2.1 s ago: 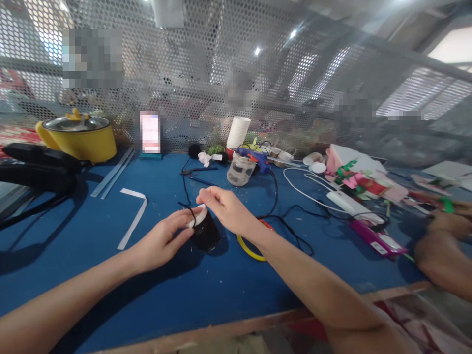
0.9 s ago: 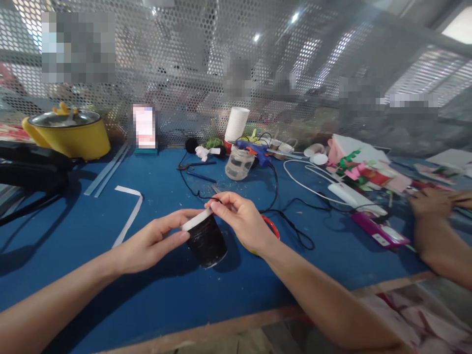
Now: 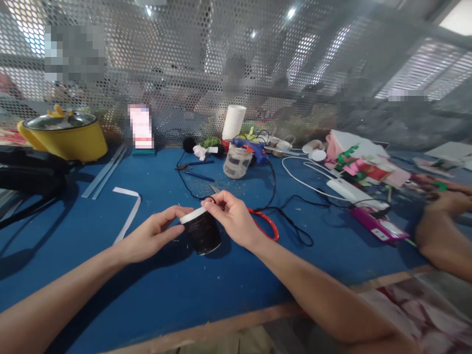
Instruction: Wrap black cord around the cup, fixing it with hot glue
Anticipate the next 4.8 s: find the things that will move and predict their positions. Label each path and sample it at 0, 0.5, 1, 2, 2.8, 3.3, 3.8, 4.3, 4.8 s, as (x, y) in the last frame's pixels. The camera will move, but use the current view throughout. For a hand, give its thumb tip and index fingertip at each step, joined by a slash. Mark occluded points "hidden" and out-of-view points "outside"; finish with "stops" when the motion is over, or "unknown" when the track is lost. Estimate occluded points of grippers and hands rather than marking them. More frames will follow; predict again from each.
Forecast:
white cup wrapped in black cord: (201, 231) (194, 236) (194, 236) (193, 221) (192, 220) (195, 223) stops
blue hot glue gun: (252, 148) (252, 148) (252, 148) (251, 146) (237, 178) (234, 212) (232, 217) (233, 219) hidden
black cord: (193, 194) (187, 199) (188, 199) (178, 185) stops
left hand: (186, 228)/(197, 223) (193, 228)/(188, 235) (193, 228)/(185, 234) (185, 216)/(177, 225) (182, 217)/(177, 227) (184, 218)/(181, 227) (183, 218)/(180, 227) (184, 220)/(181, 228) (185, 221)/(186, 224)
right hand: (205, 204)/(209, 208) (199, 212)/(204, 218) (198, 212)/(205, 219) (251, 139)/(256, 148) (230, 192)/(226, 197) (224, 223)/(226, 231) (223, 228)/(222, 231) (222, 229)/(222, 230) unknown

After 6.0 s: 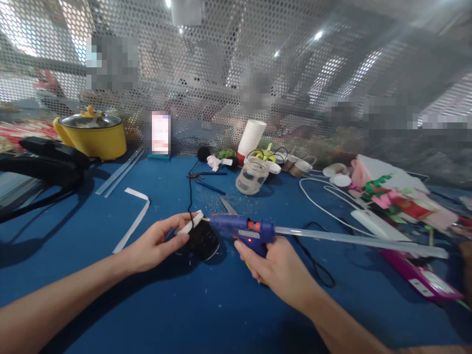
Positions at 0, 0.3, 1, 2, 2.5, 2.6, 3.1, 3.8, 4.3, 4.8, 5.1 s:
blue hot glue gun: (248, 231) (247, 236) (250, 231) (253, 226) (252, 227) (252, 225) (251, 229) (251, 230) (244, 242) (250, 225) (250, 225)
left hand: (190, 235)/(192, 236) (189, 236)/(189, 239) (192, 237)/(198, 230) (190, 238)/(198, 236) (193, 238)/(196, 238) (193, 237)/(197, 236) (192, 238)/(200, 229) stops
right hand: (235, 243)/(237, 247) (233, 247)/(235, 253) (235, 244)/(243, 259) (239, 239)/(255, 260) (239, 241)/(252, 261) (239, 240)/(253, 262) (239, 243)/(256, 269) (238, 243)/(250, 262) (232, 257)/(240, 269) (239, 239)/(251, 257) (238, 238)/(251, 258)

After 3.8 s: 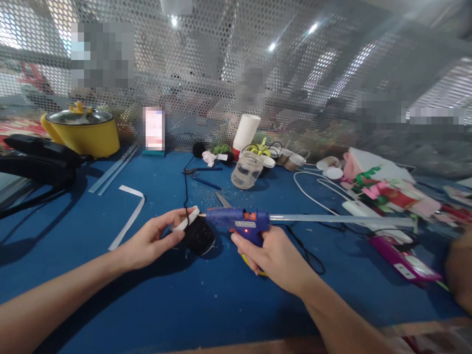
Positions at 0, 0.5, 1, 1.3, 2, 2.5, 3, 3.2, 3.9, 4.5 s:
blue hot glue gun: (244, 222) (237, 234) (244, 218) (244, 217) (244, 220) (244, 214) (243, 214) (245, 214) (245, 218) (244, 201)
left hand: (188, 231)/(194, 222) (187, 232)/(192, 227) (186, 233)/(194, 224) (187, 233)/(193, 225) (186, 232)/(188, 236) (186, 233)/(184, 239) stops
right hand: (232, 236)/(244, 253) (226, 249)/(234, 261) (233, 231)/(244, 249) (232, 231)/(245, 249) (232, 237)/(246, 257) (233, 227)/(244, 244) (232, 228)/(246, 248) (233, 229)/(246, 249) (234, 233)/(247, 254) (240, 215)/(244, 220)

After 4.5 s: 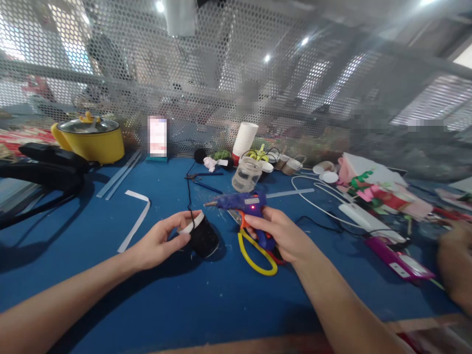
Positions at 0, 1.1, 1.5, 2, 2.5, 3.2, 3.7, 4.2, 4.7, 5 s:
white cup wrapped in black cord: (202, 235) (201, 236) (203, 241) (204, 239) (208, 246) (208, 249) (210, 246) (200, 243) stops
blue hot glue gun: (246, 204) (260, 163) stops
black cord: (190, 195) (190, 195) (190, 199) (201, 196) (202, 200) (203, 200) (203, 201) (198, 205) stops
left hand: (191, 234)/(188, 240) (192, 234)/(191, 238) (194, 240)/(184, 246) (194, 234)/(186, 241) (198, 240)/(190, 248) (197, 242)/(192, 251) (201, 255)/(198, 252) (203, 249)/(198, 253) stops
right hand: (243, 217)/(247, 222) (267, 156)/(270, 170) (190, 207)/(196, 224) (210, 209)/(212, 215) (216, 211)/(215, 213) (214, 215)/(217, 226) (217, 214)/(219, 223) (205, 229)/(206, 234) (206, 229)/(210, 235) (204, 230)/(208, 237)

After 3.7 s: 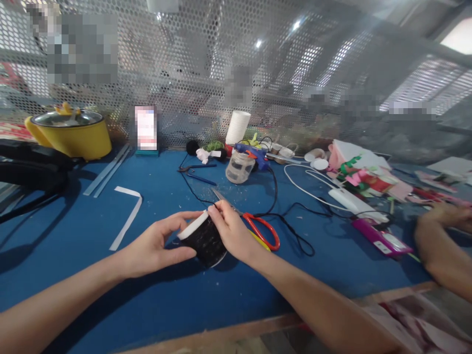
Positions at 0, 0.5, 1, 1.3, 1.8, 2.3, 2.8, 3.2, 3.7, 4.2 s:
white cup wrapped in black cord: (204, 239) (194, 237) (193, 238) (193, 238) (203, 239) (201, 234) (201, 233) (195, 226) stops
blue hot glue gun: (254, 154) (254, 154) (254, 154) (254, 154) (254, 154) (254, 153) (261, 142) (247, 186) (234, 219) (233, 225)
black cord: (195, 195) (190, 199) (189, 200) (190, 199) (183, 189) stops
left hand: (195, 249)/(192, 246) (196, 243)/(192, 246) (194, 243)/(188, 249) (194, 240)/(189, 247) (194, 238)/(188, 248) (190, 236)/(184, 248) (189, 235)/(183, 247) (185, 227)/(179, 238) stops
right hand: (210, 206)/(212, 216) (198, 223)/(199, 227) (199, 222)/(203, 228) (197, 224)/(201, 231) (238, 178)/(238, 177) (252, 153)/(256, 163) (256, 150)/(254, 153) (234, 201)/(233, 204) (223, 229)/(229, 240) (221, 236)/(229, 246)

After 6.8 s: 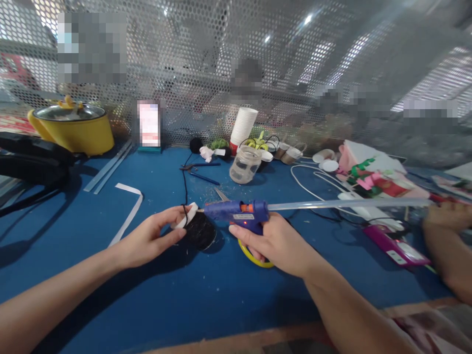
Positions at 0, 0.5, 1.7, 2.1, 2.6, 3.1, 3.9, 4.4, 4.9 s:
blue hot glue gun: (243, 214) (241, 215) (240, 222) (242, 210) (240, 208) (242, 214) (242, 211) (246, 195) (257, 146)
right hand: (230, 227)/(257, 252) (230, 231)/(252, 252) (227, 236)/(244, 252) (229, 223)/(251, 245) (229, 220)/(250, 241) (229, 228)/(250, 250) (230, 225)/(249, 245) (235, 209)/(240, 220) (252, 146)/(250, 156)

